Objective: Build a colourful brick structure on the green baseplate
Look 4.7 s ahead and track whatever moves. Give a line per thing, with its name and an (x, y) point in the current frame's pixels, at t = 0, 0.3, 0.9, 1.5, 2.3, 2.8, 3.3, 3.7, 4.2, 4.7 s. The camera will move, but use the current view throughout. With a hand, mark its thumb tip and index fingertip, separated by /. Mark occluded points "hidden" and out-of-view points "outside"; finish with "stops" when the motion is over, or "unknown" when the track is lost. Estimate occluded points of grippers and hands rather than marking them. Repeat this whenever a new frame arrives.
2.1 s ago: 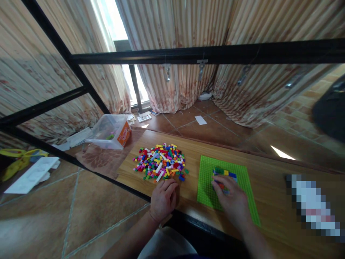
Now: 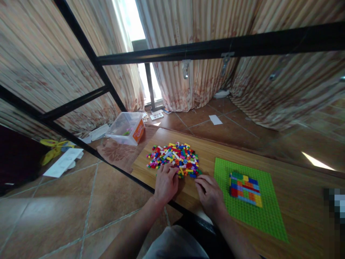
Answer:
small purple brick: hidden hidden (183, 172) (203, 181) (256, 177) (251, 177) (250, 177) (251, 178) (250, 179) (253, 180)
left hand: (176, 174)/(180, 171) (177, 172)/(181, 170) (180, 172)/(182, 174) (200, 181)/(203, 184) (218, 199)/(223, 202) (218, 199)/(223, 203) (218, 199)/(223, 203) (218, 199)/(223, 203) (218, 202)/(223, 206) (218, 204)/(225, 206)
right hand: (198, 183)/(194, 182) (198, 183)/(194, 182) (197, 183)/(193, 182) (207, 184)/(201, 181) (263, 179)/(255, 178) (254, 177)/(248, 177) (252, 176)/(247, 178) (252, 177)/(246, 179) (252, 179)/(247, 178) (202, 166)/(197, 165)

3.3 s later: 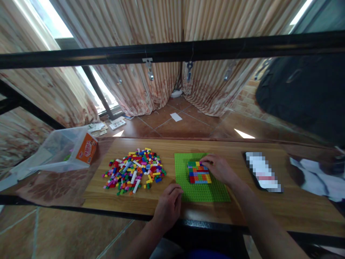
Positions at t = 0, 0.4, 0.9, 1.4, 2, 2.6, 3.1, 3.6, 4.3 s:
small pink brick: hidden hidden hidden hidden hidden (164, 170) (209, 170) (202, 164) (201, 163)
left hand: (181, 194)/(185, 195) (180, 194)/(186, 195) (181, 196)/(186, 198) (182, 199)/(188, 198) (184, 201)/(188, 192) (181, 198)/(187, 198) stops
right hand: (202, 162)/(200, 164) (202, 163)/(199, 165) (202, 164)/(200, 165) (161, 168)/(158, 169) (143, 165)/(143, 167) (166, 170)/(164, 169) (209, 172)/(208, 169) (205, 165)/(203, 164) (203, 163)/(202, 161)

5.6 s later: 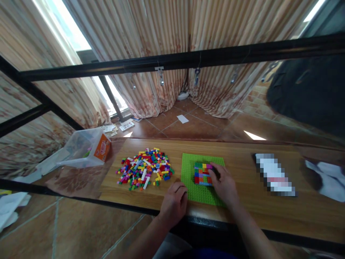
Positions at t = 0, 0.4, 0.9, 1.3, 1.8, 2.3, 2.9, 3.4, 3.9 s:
left hand: (186, 194)/(190, 193) (181, 192)/(185, 189) (150, 186)/(152, 181) (145, 193)/(144, 185) (156, 186)/(158, 179) (128, 188)/(127, 179) (143, 185)/(141, 177) (145, 184)/(145, 176) (149, 177)/(146, 171)

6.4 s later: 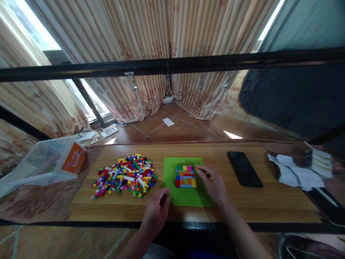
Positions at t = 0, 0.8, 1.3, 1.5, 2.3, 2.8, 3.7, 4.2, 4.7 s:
left hand: (169, 197)/(172, 194) (170, 200)/(175, 195) (170, 200)/(175, 195) (170, 201)/(175, 196) (171, 202)/(176, 197) (172, 204)/(177, 198) (176, 207)/(178, 195) (178, 210)/(179, 199) (177, 210)/(179, 202)
right hand: (198, 170)/(195, 168) (193, 169)/(192, 168) (193, 170)/(191, 169) (194, 170)/(193, 167) (192, 167)/(192, 170) (188, 168)/(189, 167) (141, 174)/(140, 172) (143, 175)/(140, 173) (147, 177)/(144, 176)

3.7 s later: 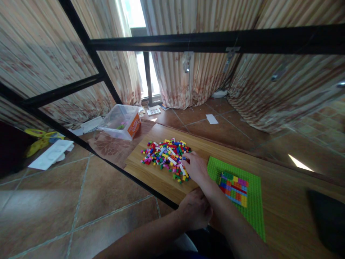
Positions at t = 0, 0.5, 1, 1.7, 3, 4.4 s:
long red brick: (186, 160) (189, 163) (189, 164) (219, 186) (239, 186) (248, 186)
left hand: (213, 209)/(218, 199) (214, 213)/(218, 204) stops
right hand: (183, 160)/(181, 157) (186, 161)/(182, 158) (188, 165)/(184, 163) (223, 187)/(216, 183) (245, 185)/(245, 183) (248, 188)/(246, 184)

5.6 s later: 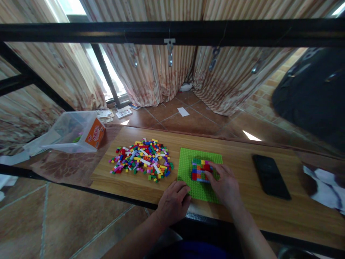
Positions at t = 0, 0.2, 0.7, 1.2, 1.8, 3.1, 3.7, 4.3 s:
right hand: (207, 171)/(208, 163) (209, 170)/(207, 165) (210, 171)/(209, 167) (213, 171)/(212, 168) (219, 164)/(218, 161) (222, 157)/(212, 158) (194, 146)/(192, 150) (191, 148)/(193, 145)

